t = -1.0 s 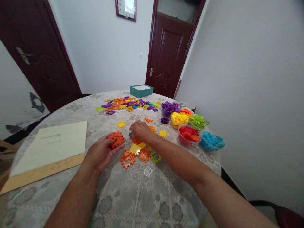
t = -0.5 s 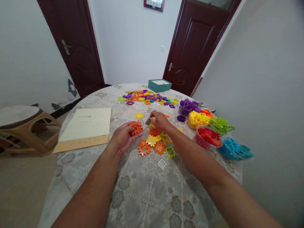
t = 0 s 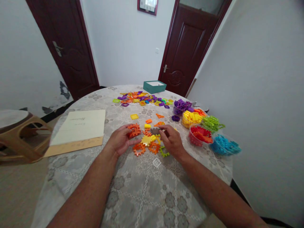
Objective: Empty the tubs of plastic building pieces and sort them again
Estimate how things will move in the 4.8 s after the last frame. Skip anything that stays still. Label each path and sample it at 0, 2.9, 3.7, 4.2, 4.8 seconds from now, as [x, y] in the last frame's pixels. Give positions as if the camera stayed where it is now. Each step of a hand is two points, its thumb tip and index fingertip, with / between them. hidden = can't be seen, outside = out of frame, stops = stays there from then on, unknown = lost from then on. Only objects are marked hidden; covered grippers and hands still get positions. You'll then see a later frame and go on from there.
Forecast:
stack of red-orange square pieces: [133, 130] hidden [146, 141] [149, 139] [151, 139]
grey plastic piece: [155, 131] [196, 101] hidden hidden hidden
right hand: [160, 132]/[158, 128] [209, 99]/[205, 98] [145, 149]/[146, 132] [149, 148]/[152, 132] [149, 149]/[151, 131]

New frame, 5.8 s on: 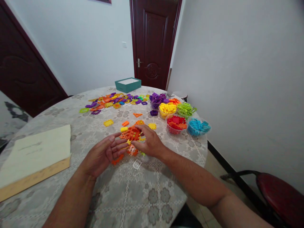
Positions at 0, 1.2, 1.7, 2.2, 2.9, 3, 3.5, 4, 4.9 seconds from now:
stack of red-orange square pieces: [133, 134] [201, 126] [191, 121] [183, 118] [177, 121] stops
orange square frame piece: [117, 159] [117, 159] [117, 159] [117, 159] [117, 159] [117, 159] [117, 155] [117, 153] [120, 150]
left hand: [118, 139]/[122, 134] [101, 137]/[101, 134] [102, 138]/[102, 134] [102, 138]/[102, 135] [109, 139]/[109, 137] [113, 141]/[112, 139] [120, 162]/[118, 150] [118, 156]/[117, 149] [125, 153]/[121, 147]
right hand: [132, 143]/[133, 128] [199, 132]/[203, 121] [190, 126]/[193, 116] [185, 123]/[186, 113] [182, 121]/[177, 113] [184, 120]/[180, 113] [161, 156]/[158, 153] [148, 157]/[146, 153] [138, 154]/[140, 147]

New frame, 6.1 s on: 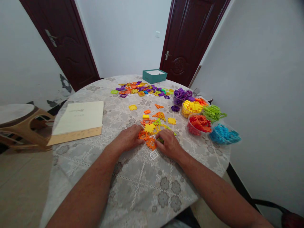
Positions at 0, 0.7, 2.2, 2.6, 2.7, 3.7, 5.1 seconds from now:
orange square frame piece: [143, 136] [141, 132] [148, 139] [131, 128] [131, 128] [136, 130] [135, 131]
orange patterned square piece: [152, 144] [149, 143] [153, 137] [133, 127] [133, 127] [137, 129] [136, 131]
yellow gear-shaped piece: [149, 129] [149, 129] [149, 129] [149, 129] [150, 131] [152, 126] [198, 95]
yellow ridged tube piece: [152, 126] [152, 126] [152, 126] [155, 128] [155, 128] [153, 128] [198, 98]
left hand: [143, 141]/[143, 132] [141, 137]/[144, 129] [153, 139]/[155, 131] [133, 129]/[135, 122] [132, 129]/[134, 121] [135, 130]/[138, 123] [135, 130]/[136, 125]
right hand: [156, 141]/[156, 139] [148, 148]/[151, 143] [159, 132]/[161, 140] [159, 132]/[156, 125] [156, 133]/[154, 124] [150, 132]/[152, 130] [199, 98]/[197, 96]

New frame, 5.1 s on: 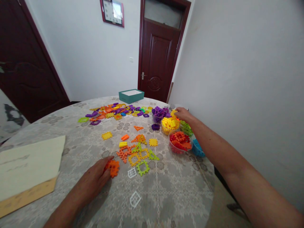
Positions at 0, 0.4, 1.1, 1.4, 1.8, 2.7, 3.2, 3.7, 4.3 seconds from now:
yellow toothed square piece: [153, 142] [153, 142] [151, 143] [153, 144] [123, 161] [93, 156] [101, 158] [106, 160] [105, 160]
yellow flat square piece: [107, 136] [107, 136] [107, 136] [107, 136] [107, 136] [106, 138] [108, 154] [106, 162] [104, 162]
left hand: [110, 169]/[113, 159] [110, 169]/[113, 159] [109, 166]/[113, 156] [107, 165]/[111, 155] [116, 163]/[121, 157] [90, 161]/[92, 151] [97, 161]/[101, 152] [104, 163]/[107, 150] [103, 163]/[106, 152]
right hand: [175, 114]/[174, 113] [172, 115]/[172, 116] [154, 148]/[150, 142] [154, 147]/[155, 143] [124, 170]/[121, 155] [107, 141]/[109, 139] [110, 145]/[108, 148] [131, 148]/[127, 147] [135, 162]/[138, 156]

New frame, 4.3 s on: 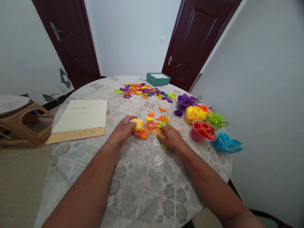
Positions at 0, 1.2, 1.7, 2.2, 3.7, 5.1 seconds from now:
yellow toothed square piece: [138, 124] [140, 125] [141, 128] [137, 123] [149, 130] [152, 130]
yellow flat square piece: [138, 125] [140, 127] [141, 129] [137, 124] [150, 131] [153, 132]
yellow square frame piece: [158, 132] [163, 125] [157, 137] [143, 152] [153, 136] [153, 135]
left hand: [138, 125]/[139, 119] [140, 126]/[143, 120] [141, 125]/[144, 125] [138, 119]/[139, 119] [150, 136]/[155, 124] [153, 136]/[157, 123]
right hand: [158, 135]/[160, 131] [165, 125]/[164, 128] [157, 136]/[158, 140] [146, 152]/[142, 151] [154, 134]/[153, 129] [155, 135]/[154, 126]

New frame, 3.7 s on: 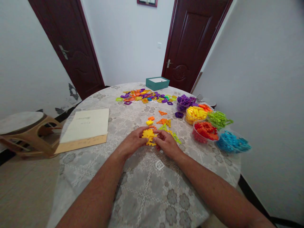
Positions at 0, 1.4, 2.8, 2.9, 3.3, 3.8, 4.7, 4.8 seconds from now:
yellow toothed square piece: [148, 134] [151, 135] [153, 134] [152, 135] [152, 138] [155, 138] [198, 108] [198, 108]
yellow flat square piece: [149, 136] [152, 136] [153, 135] [152, 137] [152, 139] [156, 140] [197, 109] [198, 108]
yellow square frame piece: [152, 141] [152, 139] [153, 137] [152, 138] [152, 140] [156, 141] [198, 110] [198, 109]
left hand: [149, 141]/[154, 128] [152, 141]/[156, 127] [154, 136]/[154, 129] [153, 136]/[153, 129] [154, 138]/[154, 130] [155, 138]/[155, 129] [148, 130]/[146, 127] [148, 129]/[146, 127]
right hand: [153, 138]/[153, 133] [154, 139]/[153, 131] [153, 142]/[155, 125] [151, 146]/[151, 129] [152, 146]/[150, 131] [155, 146]/[152, 133] [199, 107]/[201, 104] [198, 107]/[200, 104]

